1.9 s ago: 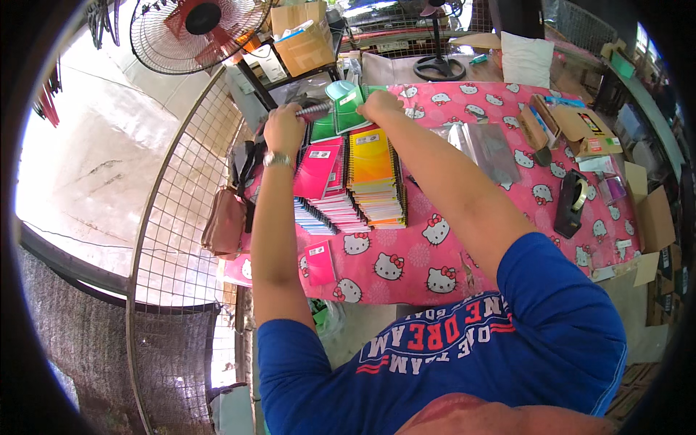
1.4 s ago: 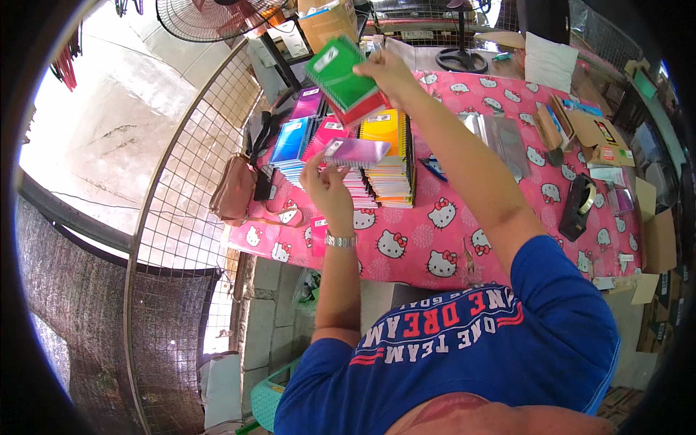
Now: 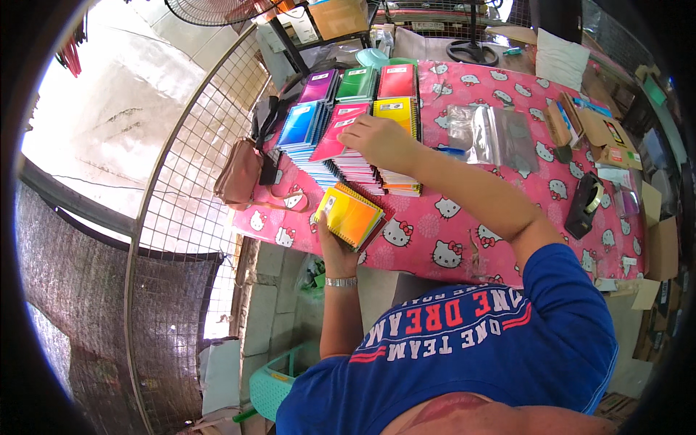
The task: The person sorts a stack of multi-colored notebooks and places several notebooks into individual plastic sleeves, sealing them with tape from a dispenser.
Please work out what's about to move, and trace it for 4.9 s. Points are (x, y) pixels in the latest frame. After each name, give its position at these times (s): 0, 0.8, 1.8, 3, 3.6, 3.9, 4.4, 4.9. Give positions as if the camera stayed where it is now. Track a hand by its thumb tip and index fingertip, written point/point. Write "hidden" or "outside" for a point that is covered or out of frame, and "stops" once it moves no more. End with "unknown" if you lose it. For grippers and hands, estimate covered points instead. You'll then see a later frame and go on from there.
bundle of small spiral notebooks: (350, 215) (366, 246) (474, 222) (459, 223) (508, 222) (499, 221) (563, 223) (562, 225)
left hand: (321, 214)/(340, 202) (333, 237)/(352, 227) (472, 244)/(463, 205) (457, 243)/(461, 228) (494, 248)/(497, 224) (489, 239)/(490, 223) (521, 166)/(514, 156) (506, 154)/(503, 153)
right hand: (360, 154)/(349, 147) (314, 196)/(305, 192) (469, 247)/(485, 208) (463, 243)/(475, 213) (524, 227)/(524, 202) (494, 233)/(517, 200) (542, 232)/(563, 223) (541, 233)/(563, 227)

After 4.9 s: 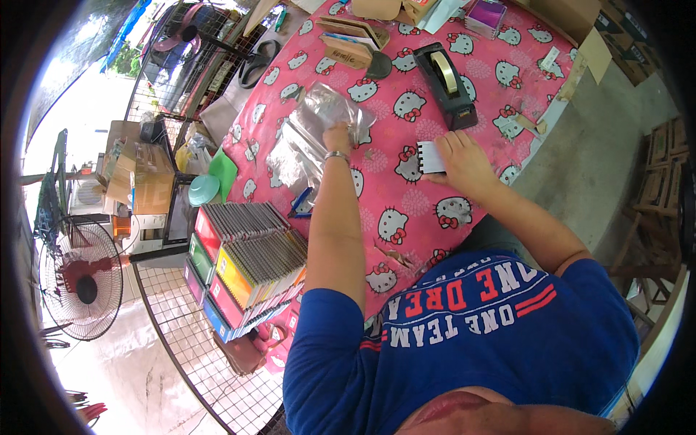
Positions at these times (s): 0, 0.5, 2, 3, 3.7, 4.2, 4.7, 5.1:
bundle of small spiral notebooks: (434, 157) (426, 160) (397, 213) stops
clear plastic sleeve: (324, 128) (270, 151) (398, 244) (400, 204) (375, 209) (379, 208) (390, 208) (394, 194)
left hand: (342, 127)/(341, 127) (306, 138)/(306, 139) (412, 261)/(410, 256) (390, 216)/(379, 216) (390, 216)/(337, 188) (391, 218)/(341, 185) (386, 213)/(371, 209) (390, 218)/(378, 212)
right hand: (428, 180)/(440, 147) (427, 176)/(439, 143) (382, 188)/(404, 170) (415, 158)/(409, 150) (361, 180)/(354, 178) (381, 200)/(377, 196) (390, 195)/(383, 191) (406, 175)/(405, 174)

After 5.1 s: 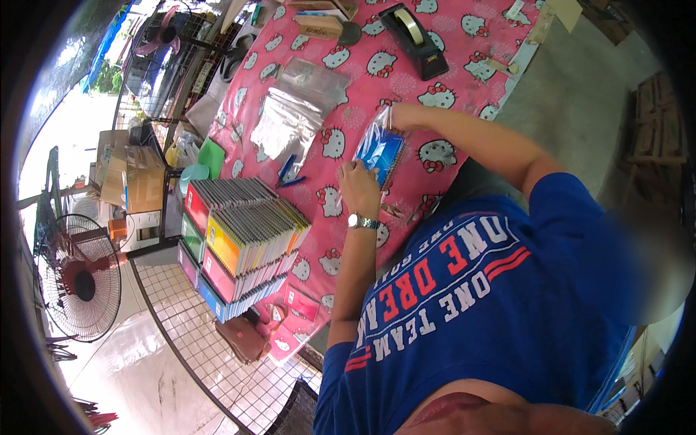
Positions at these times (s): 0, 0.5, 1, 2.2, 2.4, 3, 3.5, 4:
clear plastic sleeve: (378, 147) (375, 145) (374, 126) (374, 138) stops
left hand: (376, 167)/(363, 164) (370, 164)/(361, 159) (376, 147)/(369, 140) (354, 157)/(350, 157) (352, 157)/(348, 156) (353, 155)/(349, 155) (362, 159)/(358, 164) (364, 162)/(362, 162)
right hand: (389, 128)/(388, 128) (372, 121)/(380, 124) (381, 164)/(378, 150) (390, 202)/(365, 171) (385, 200)/(362, 170) (378, 206)/(358, 171) (383, 203)/(360, 179) (383, 196)/(370, 174)

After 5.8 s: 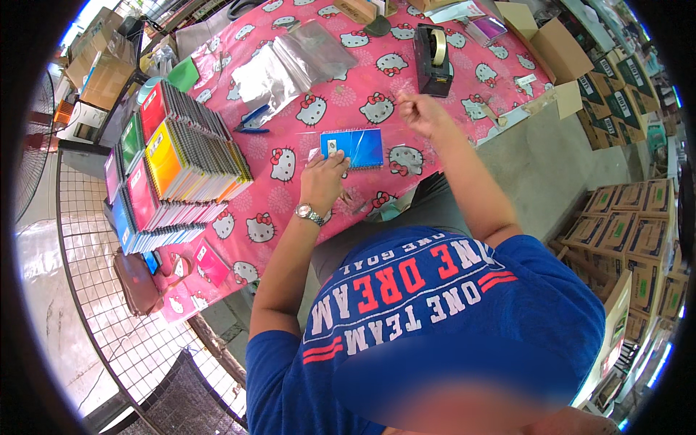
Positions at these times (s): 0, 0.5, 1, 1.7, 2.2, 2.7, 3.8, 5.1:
clear plastic sleeve: (350, 149) (345, 150) (347, 147) (347, 148) (350, 147) (353, 147) (351, 147) (351, 165)
left hand: (340, 172)/(348, 160) (340, 172)/(348, 160) (340, 175)/(348, 161) (336, 173)/(343, 162) (339, 171)/(346, 159) (341, 170)/(348, 160) (361, 178)/(354, 156) (353, 193)/(324, 161)
right hand: (401, 94)/(401, 95) (351, 156)/(362, 154) (391, 125)/(386, 121) (499, 110)/(514, 116) (443, 69)/(443, 73) (428, 94)/(428, 91) (369, 127)/(373, 111) (380, 192)/(383, 153)

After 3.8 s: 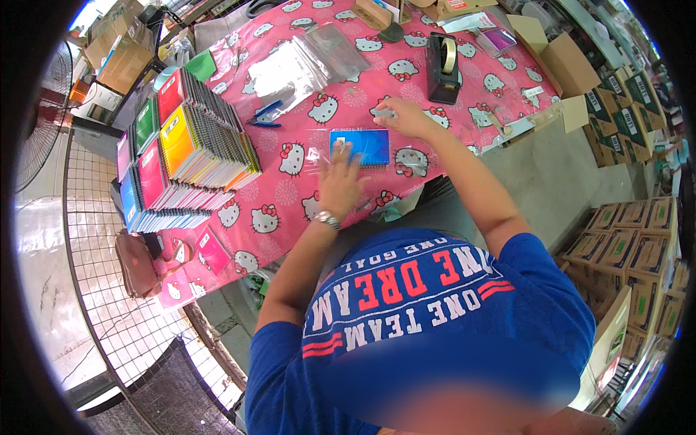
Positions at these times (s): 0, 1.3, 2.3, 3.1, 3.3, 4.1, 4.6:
bundle of small spiral notebooks: (360, 147) (356, 160) (357, 157) (356, 163) stops
clear plastic sleeve: (357, 147) (356, 163) (357, 153) (354, 159) (354, 158) (357, 155) (359, 163)
left hand: (365, 178)/(359, 156) (356, 191)/(330, 158) (368, 191)/(375, 158) (368, 191)/(376, 157) (365, 192)/(374, 158) (345, 155)/(347, 147) (357, 173)/(353, 161)
right hand: (375, 129)/(380, 114) (383, 189)/(387, 152) (449, 78)/(449, 79) (361, 153)/(371, 148) (371, 154)/(381, 137) (358, 138)/(349, 115) (362, 160)/(358, 129)

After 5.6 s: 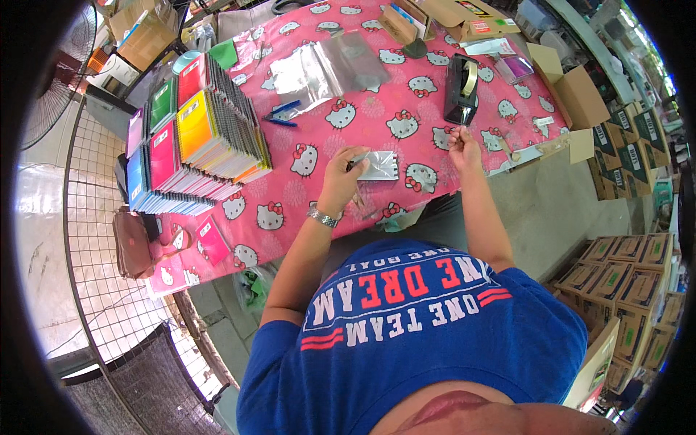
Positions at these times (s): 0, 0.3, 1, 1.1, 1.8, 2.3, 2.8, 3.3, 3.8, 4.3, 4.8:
bundle of small spiral notebooks: (376, 166) (376, 167) (374, 171) (360, 170) (374, 163) (376, 170) stops
clear plastic sleeve: (376, 166) (376, 167) (374, 171) (360, 170) (374, 160) (376, 170) (368, 165) (374, 165) stops
left hand: (369, 164)/(370, 151) (362, 162)/(364, 151) (342, 171)/(353, 166) (336, 184)/(343, 180) (376, 178)/(355, 150) (365, 173)/(360, 153) (354, 189)/(352, 173) (382, 196)/(371, 178) (393, 209)/(393, 176) (391, 206)/(393, 174) (368, 199)/(367, 169)
right hand: (462, 121)/(464, 122) (380, 132)/(393, 131) (366, 166)/(358, 140) (361, 182)/(347, 150) (379, 183)/(391, 144) (414, 139)/(415, 141) (381, 199)/(372, 177) (416, 134)/(416, 120) (466, 108)/(464, 111) (380, 161)/(394, 158) (389, 190)/(398, 171)

